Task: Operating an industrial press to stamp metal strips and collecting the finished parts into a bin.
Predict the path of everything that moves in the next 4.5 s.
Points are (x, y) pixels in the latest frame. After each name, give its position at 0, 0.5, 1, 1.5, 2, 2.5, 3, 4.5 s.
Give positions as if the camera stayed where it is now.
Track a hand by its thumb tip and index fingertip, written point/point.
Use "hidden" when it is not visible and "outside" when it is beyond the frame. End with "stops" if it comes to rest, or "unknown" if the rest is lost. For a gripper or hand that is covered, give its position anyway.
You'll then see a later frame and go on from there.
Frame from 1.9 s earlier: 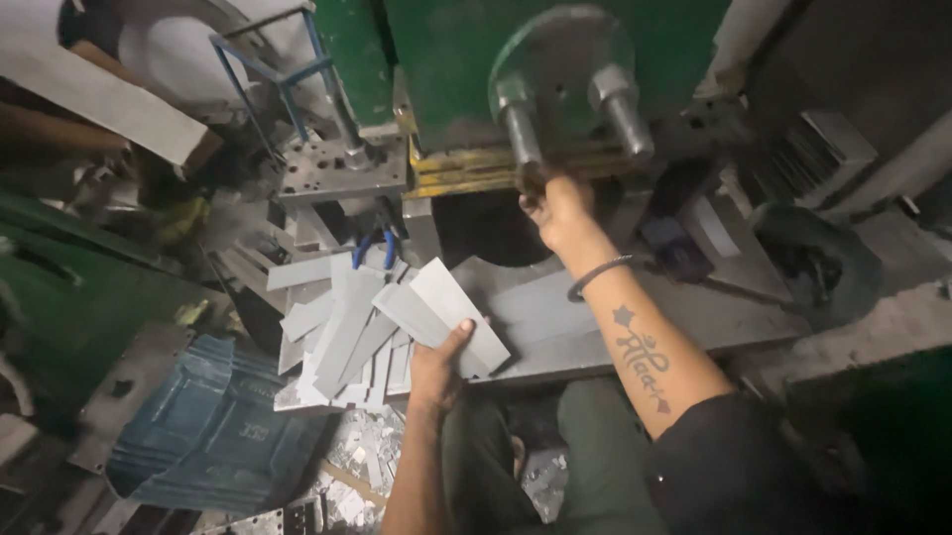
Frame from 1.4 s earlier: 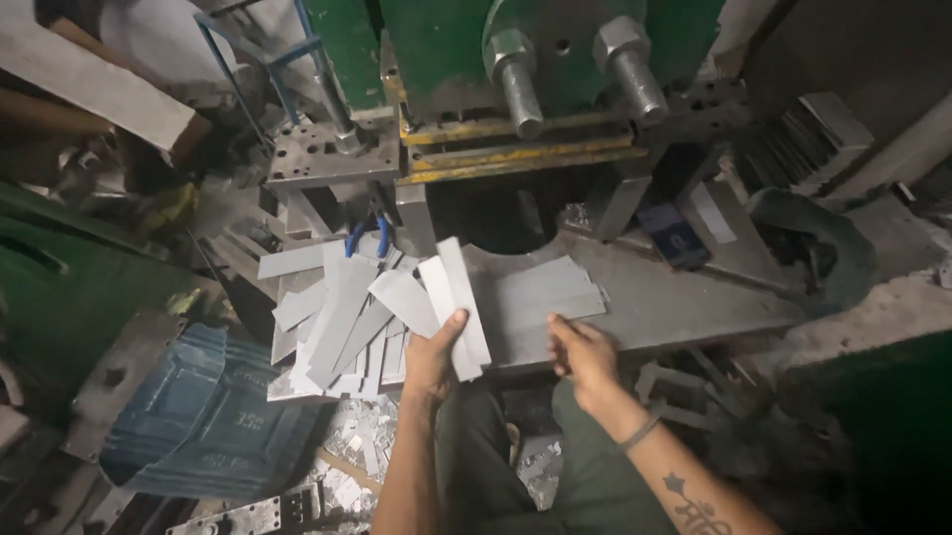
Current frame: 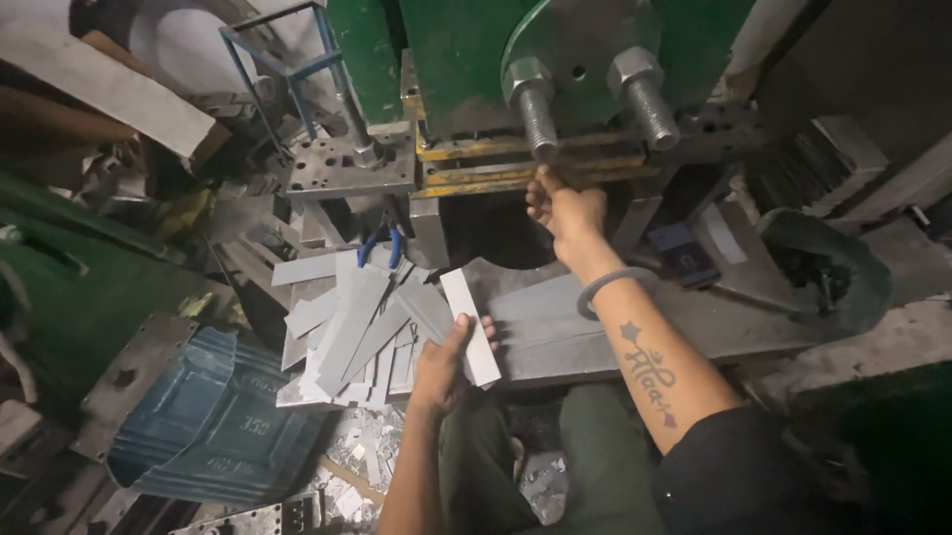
grey metal strip: (527, 166) (528, 169) (541, 177) (544, 293) hidden hidden hidden hidden
grey metal strip: (470, 327) (476, 320) (477, 319) (485, 323) (537, 175) (531, 167) (531, 167) (548, 299)
left hand: (462, 318)/(472, 315) (474, 326)/(480, 314) (474, 328)/(474, 311) (480, 330)/(478, 310) (451, 311)/(469, 309) (455, 313)/(468, 309) (453, 312)/(469, 303) (483, 331)/(480, 318)
right hand: (540, 169)/(538, 175) (544, 171)/(542, 175) (552, 188)/(548, 186) (538, 319)/(534, 329) (543, 188)/(547, 194) (535, 172)/(533, 173) (545, 167)/(544, 171) (500, 321)/(497, 327)

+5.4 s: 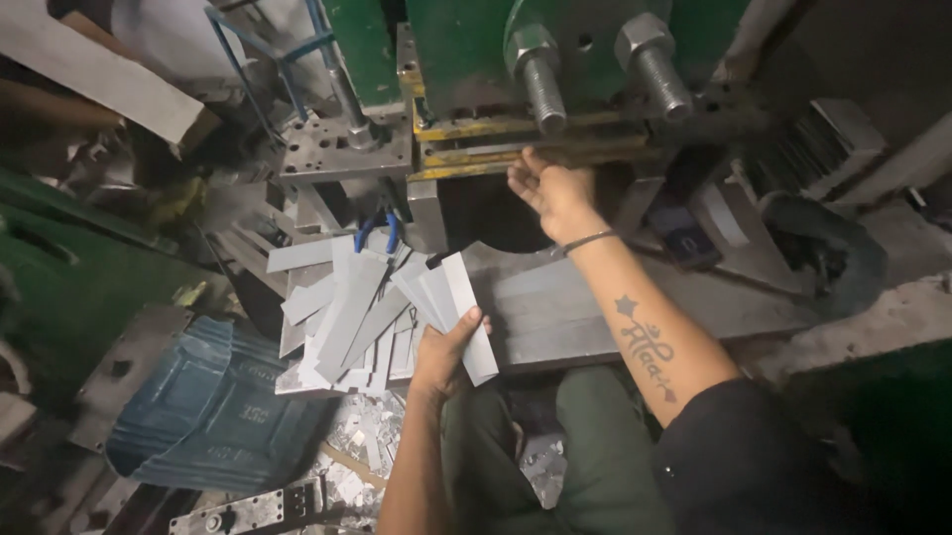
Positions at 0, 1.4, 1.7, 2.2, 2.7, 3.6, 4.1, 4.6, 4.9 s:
grey metal strip: (524, 155) (556, 221) (545, 280) hidden hidden hidden hidden hidden hidden
grey metal strip: (469, 314) (472, 300) (478, 300) (543, 194) (529, 145) stops
left hand: (477, 312)/(476, 309) (465, 310)/(466, 296) (474, 313)/(468, 297) (472, 308)/(475, 292) (470, 306)/(477, 293) (453, 298)/(469, 289) stops
right hand: (527, 152)/(528, 153) (559, 236)/(562, 241) (548, 297)/(548, 307) (545, 199)/(547, 197) (528, 153)/(530, 150) (602, 154)/(617, 130) (590, 173)/(603, 160) (526, 149)/(528, 154) (538, 147)/(541, 157)

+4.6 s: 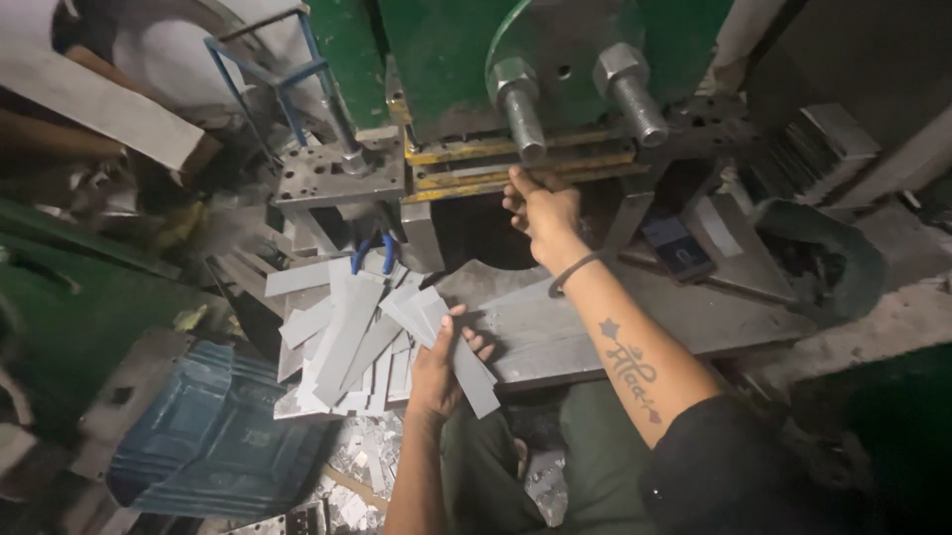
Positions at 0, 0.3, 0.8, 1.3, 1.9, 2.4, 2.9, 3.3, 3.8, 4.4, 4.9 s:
grey metal strip: (518, 169) (517, 167) (515, 168) (517, 171) (541, 298) hidden hidden hidden hidden hidden hidden
grey metal strip: hidden hidden hidden hidden (499, 342) (522, 170) (521, 168) (521, 170) (522, 168) (524, 166) (542, 259)
left hand: (445, 319)/(461, 309) (445, 318)/(464, 310) (461, 334)/(454, 306) (459, 330)/(451, 302) (487, 342)/(478, 326) (470, 330)/(468, 319) (467, 330)/(466, 320) stops
right hand: (512, 170)/(515, 174) (524, 168)/(528, 177) (525, 171)/(534, 188) (536, 175)/(535, 175) (507, 330)/(506, 335) (535, 179)/(539, 173) (526, 169)/(529, 172) (527, 170)/(540, 207) (538, 196)/(539, 202) (534, 190)/(529, 198) (549, 269)/(548, 282)

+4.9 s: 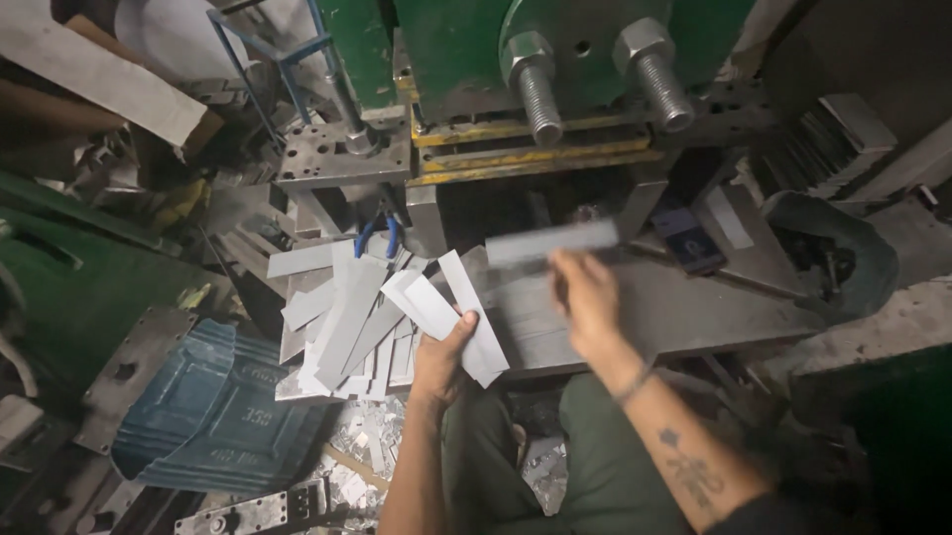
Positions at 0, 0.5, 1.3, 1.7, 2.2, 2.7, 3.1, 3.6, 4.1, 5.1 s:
grey metal strip: (552, 242) (556, 280) hidden hidden hidden hidden hidden hidden hidden hidden
grey metal strip: (473, 311) (510, 275) (531, 150) (532, 152) (539, 163) (546, 175) (552, 282) hidden hidden hidden
grey metal strip: hidden hidden hidden hidden hidden hidden (497, 312) (536, 156) (529, 146) (548, 215)
left hand: (470, 317)/(467, 307) (469, 309)/(481, 304) (457, 308)/(471, 299) (457, 310)/(475, 305) (442, 302)/(469, 300) (465, 320)/(462, 296) (487, 322)/(481, 313) (473, 316)/(470, 300) (471, 315)/(469, 299) (478, 314)/(481, 296)
right hand: (559, 254)/(557, 266) (514, 286)/(513, 285) (538, 153)/(541, 159) (541, 156)/(548, 184) (548, 168)/(548, 185) (553, 187)/(562, 197) (525, 304)/(521, 312) (554, 160)/(554, 164) (538, 149)/(540, 154) (558, 158)/(555, 146)

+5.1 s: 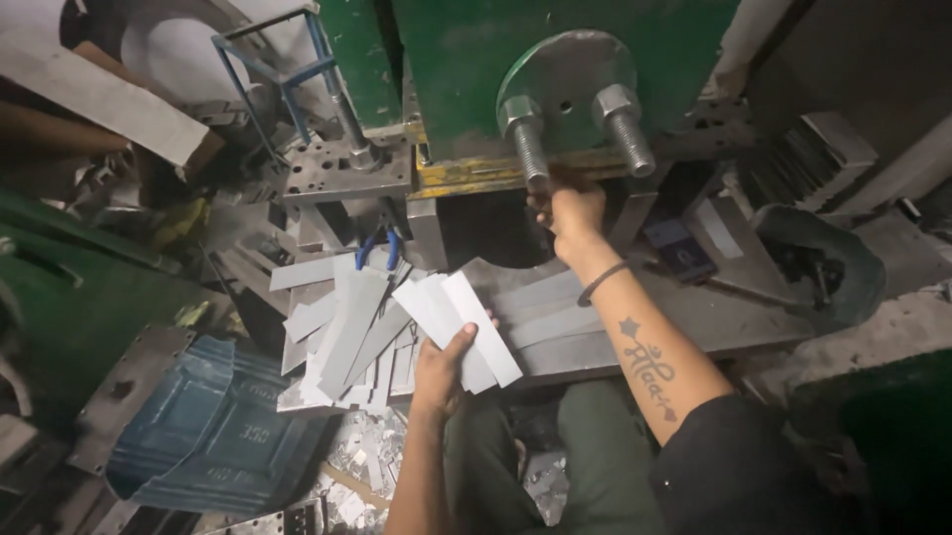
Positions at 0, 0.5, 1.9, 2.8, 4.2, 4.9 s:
grey metal strip: (539, 233) (549, 267) (539, 305) hidden hidden hidden
grey metal strip: (482, 327) (477, 330) (523, 171) (543, 237) (540, 304) hidden
grey metal strip: hidden hidden hidden (461, 327) (517, 170) (523, 169)
right hand: (548, 179)/(546, 167) (558, 277)/(559, 284) (536, 176)/(537, 178) (554, 249)/(553, 251) (528, 173)/(534, 177) (538, 171)/(540, 177)

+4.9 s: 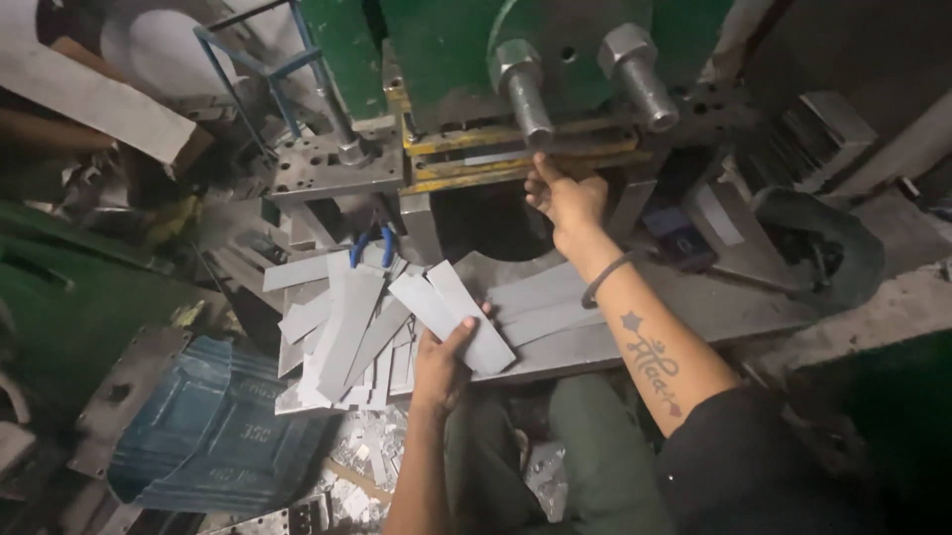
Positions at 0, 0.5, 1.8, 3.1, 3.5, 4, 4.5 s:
bunch of grey metal strips: (454, 317) (460, 318) (448, 321) (452, 324) (446, 323) (455, 329) (443, 333)
grey metal strip: (524, 156) (523, 161) (541, 295) hidden hidden hidden hidden
grey metal strip: hidden (485, 315) (519, 158) hidden (541, 202) (548, 287) hidden
grey metal strip: hidden hidden hidden (469, 321) (466, 321) (474, 328) (516, 237)
right hand: (538, 159)/(540, 164) (552, 167)/(546, 158) (527, 167)/(529, 162) (548, 166)/(546, 160) (552, 210)/(553, 217) (500, 312)/(494, 317) (537, 240)/(537, 237)

